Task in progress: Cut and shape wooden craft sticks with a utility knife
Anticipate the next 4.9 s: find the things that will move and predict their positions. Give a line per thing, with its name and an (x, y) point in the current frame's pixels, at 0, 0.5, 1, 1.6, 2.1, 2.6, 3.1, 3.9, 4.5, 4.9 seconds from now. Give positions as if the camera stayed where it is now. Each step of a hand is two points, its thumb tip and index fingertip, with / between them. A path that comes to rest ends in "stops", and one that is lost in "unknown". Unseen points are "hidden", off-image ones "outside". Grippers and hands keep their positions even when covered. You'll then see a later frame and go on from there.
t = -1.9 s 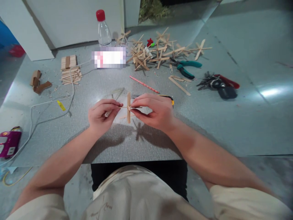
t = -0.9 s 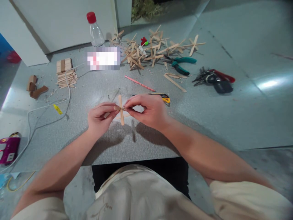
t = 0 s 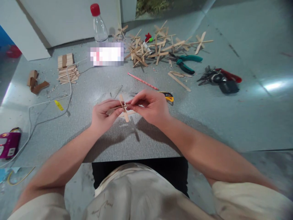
left hand: (124, 110)/(125, 106) (124, 115)/(124, 104) (125, 115)/(124, 101) (125, 116)/(124, 100) (126, 116)/(126, 105) (124, 113)/(125, 106) (125, 113)/(124, 105) (124, 112)/(122, 103) (124, 111)/(122, 102) (124, 114)/(122, 95)

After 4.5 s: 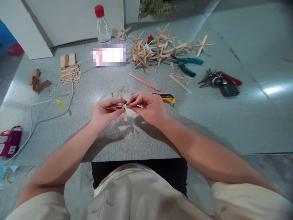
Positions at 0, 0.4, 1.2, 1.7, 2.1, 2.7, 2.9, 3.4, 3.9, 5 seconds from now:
wooden craft-stick cross assembly: (124, 106) (125, 104) (158, 63) (199, 19) (186, 31) hidden hidden hidden hidden hidden
yellow and black utility knife: (164, 97) (164, 97) (164, 97) (164, 97) (164, 97) (164, 97) (148, 94) (166, 88) (175, 87) (193, 85)
left hand: (126, 111)/(124, 102) (126, 113)/(124, 95) (117, 103)/(114, 91) (112, 97)/(111, 90) (108, 92)/(107, 88) (101, 94)/(104, 89) (119, 107)/(120, 105) (122, 108)/(125, 110) (121, 108)/(126, 109) (127, 113)/(129, 110)
right hand: (127, 108)/(133, 110) (127, 105)/(132, 106) (160, 64)/(161, 62) (206, 6)/(202, 13) (185, 24)/(189, 19) (157, 82)/(152, 80) (150, 102)/(144, 97) (158, 91)/(153, 84) (155, 88)/(156, 82) (175, 74)/(161, 78)

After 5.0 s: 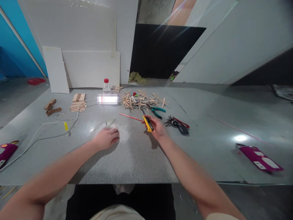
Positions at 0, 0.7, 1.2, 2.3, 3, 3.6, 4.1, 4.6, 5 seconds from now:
pink pencil: (131, 117) (131, 117) (131, 117) (152, 138) (132, 152) (142, 144) (135, 146) (149, 121) (152, 117)
single flat wooden craft stick: hidden (119, 129) (119, 129) (119, 129) (117, 143) (128, 135) (123, 132) stops
small clear plastic ruler: (110, 123) (110, 123) (110, 122) (100, 122) (104, 124) (105, 124) (113, 124) (117, 128) (123, 129)
left hand: (118, 139)/(120, 137) (103, 123)/(103, 120) (106, 126)/(107, 118) (102, 121)/(104, 120) (102, 122)/(105, 121) (105, 121)/(105, 120) (107, 124)/(109, 124) (111, 127)/(114, 127) (117, 133)/(119, 132)
right hand: (149, 116)/(142, 117) (150, 123)/(145, 117) (141, 123)/(138, 120) (144, 130)/(142, 131) (125, 142)/(124, 145) (134, 134)/(132, 136) (127, 138)/(124, 138) (144, 127)/(144, 134) (157, 128)/(149, 132)

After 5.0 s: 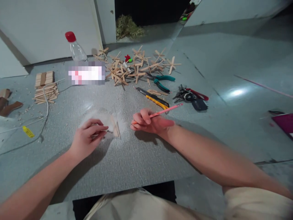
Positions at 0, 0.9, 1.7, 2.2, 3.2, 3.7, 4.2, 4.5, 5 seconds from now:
pink pencil: (159, 113) (160, 107) (157, 106) (159, 107) (127, 114) (128, 106) (133, 108) stops
small clear plastic ruler: (110, 125) (109, 124) (108, 124) (110, 124) (112, 119) stops
left hand: (103, 131)/(107, 129) (106, 128)/(108, 127) (105, 129)/(108, 129) (114, 132)/(114, 126) (112, 129)/(114, 123) stops
right hand: (166, 121)/(151, 124) (144, 117)/(150, 121) (141, 118)/(150, 121) (137, 120)/(140, 123) (121, 119)/(116, 121) (122, 115)/(117, 117) (120, 122)/(120, 121) (120, 123)/(124, 123) (120, 122)/(125, 122)

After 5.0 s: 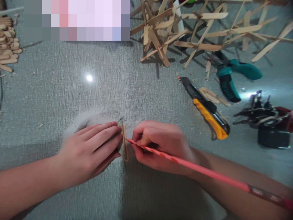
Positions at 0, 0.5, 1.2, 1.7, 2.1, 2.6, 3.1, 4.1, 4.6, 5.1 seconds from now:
pink pencil: (206, 172) (202, 171) (198, 169) (195, 167) (194, 167) (193, 167) (193, 167) (194, 168) (193, 167) (192, 164)

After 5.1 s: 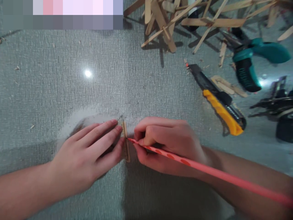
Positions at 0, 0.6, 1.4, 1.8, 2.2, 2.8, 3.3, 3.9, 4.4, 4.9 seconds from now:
pink pencil: (206, 169) (208, 169) (207, 171) (208, 172) (208, 171) (208, 170) (207, 168) (206, 169) (205, 161) (197, 175)
small clear plastic ruler: (120, 126) (120, 126) (120, 126) (120, 126) (120, 126) (120, 126) (120, 126) (120, 136) (123, 144) (123, 141)
left hand: (114, 152)/(121, 143) (112, 152)/(121, 143) (113, 152)/(121, 143) (113, 153)/(121, 143) (112, 153)/(121, 143) (113, 153)/(121, 143) (113, 151)/(121, 143) (116, 151)/(119, 143) (118, 159)/(122, 153) (117, 157)/(123, 147)
right hand: (138, 141)/(152, 155) (138, 140)/(152, 155) (137, 144)/(154, 160) (137, 143)/(153, 159) (137, 144)/(153, 159) (137, 143)/(153, 159) (138, 141)/(152, 156) (137, 140)/(150, 155) (139, 141)/(150, 152) (142, 159)/(131, 144)

